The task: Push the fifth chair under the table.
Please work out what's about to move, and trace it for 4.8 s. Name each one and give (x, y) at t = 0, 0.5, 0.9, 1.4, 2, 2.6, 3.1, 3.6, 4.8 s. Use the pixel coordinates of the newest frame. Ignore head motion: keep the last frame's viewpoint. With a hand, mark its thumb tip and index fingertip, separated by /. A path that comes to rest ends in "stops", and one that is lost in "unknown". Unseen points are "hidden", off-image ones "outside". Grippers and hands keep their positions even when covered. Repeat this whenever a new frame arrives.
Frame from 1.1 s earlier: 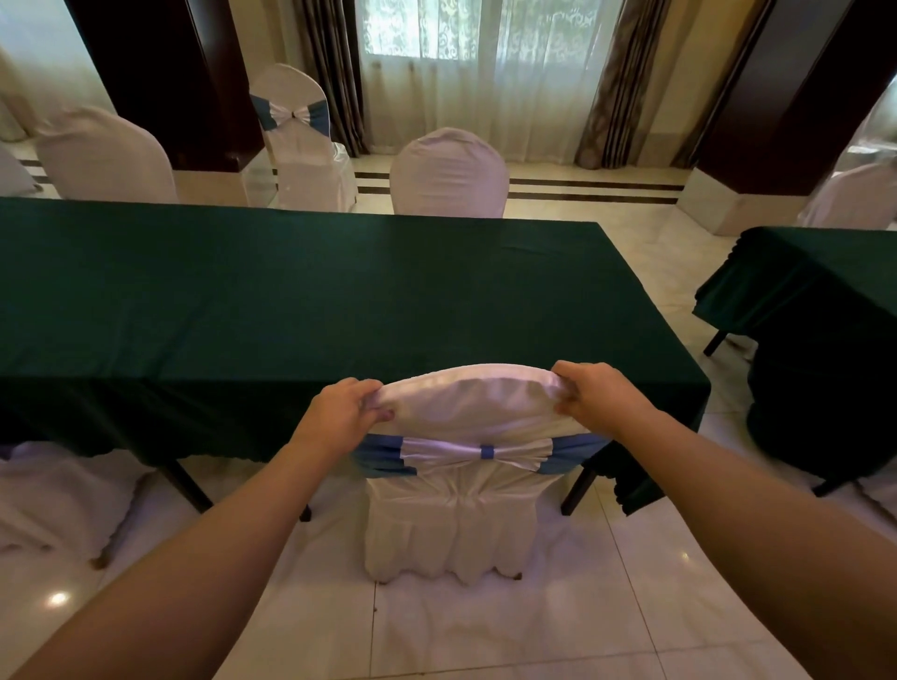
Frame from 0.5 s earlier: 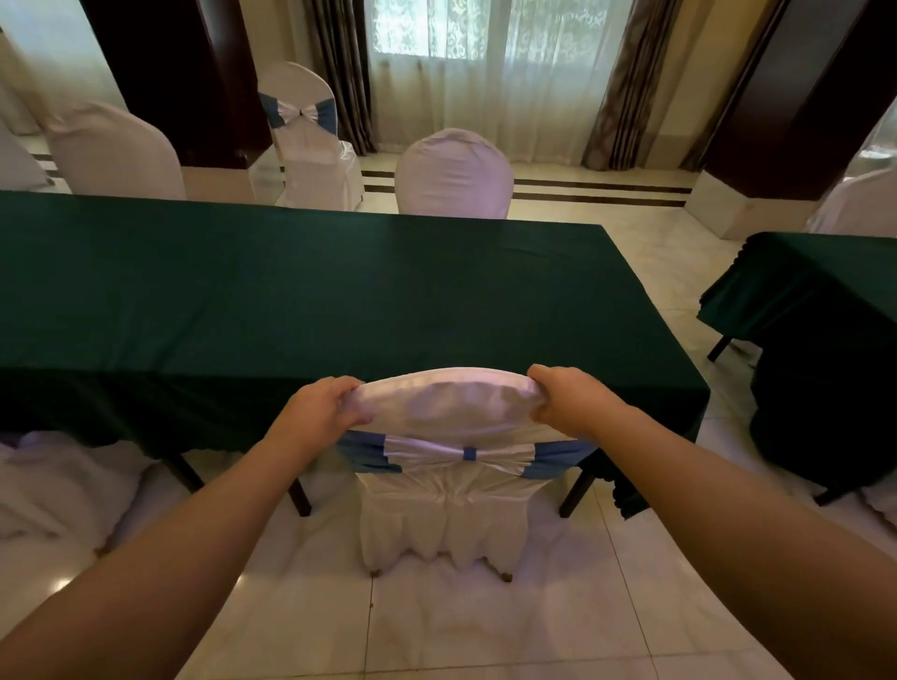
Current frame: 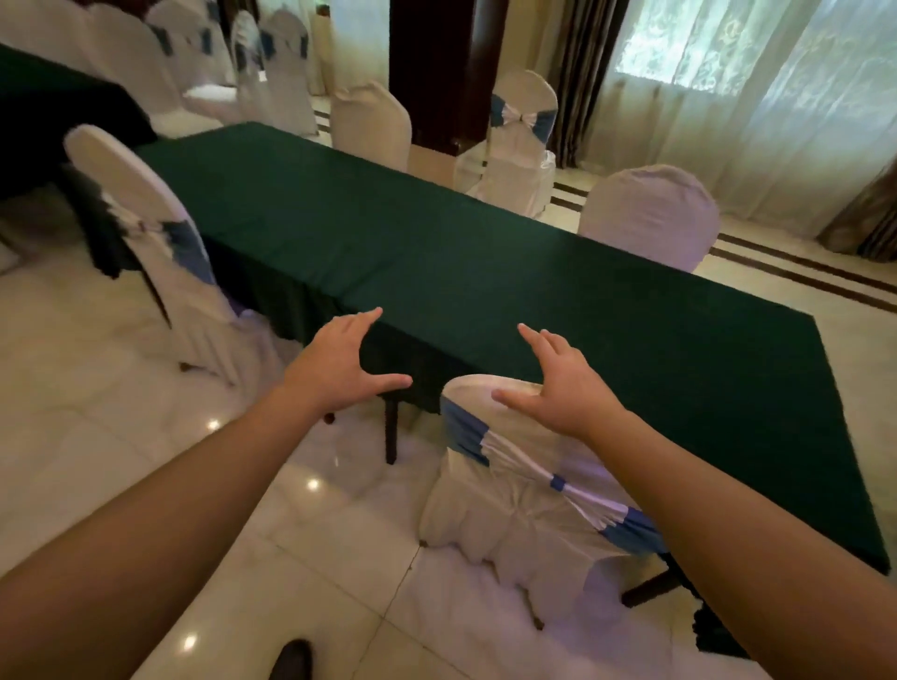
left hand: (410, 380)/(377, 309) outside outside outside (72, 126)/(102, 113) (83, 151)/(84, 147) (69, 146)/(73, 142) stops
right hand: (494, 392)/(522, 323) (144, 298)/(167, 227) (20, 211)/(54, 160) (74, 144)/(109, 113) (117, 172)/(159, 140) (152, 185)/(160, 175) (134, 178)/(141, 168) stops

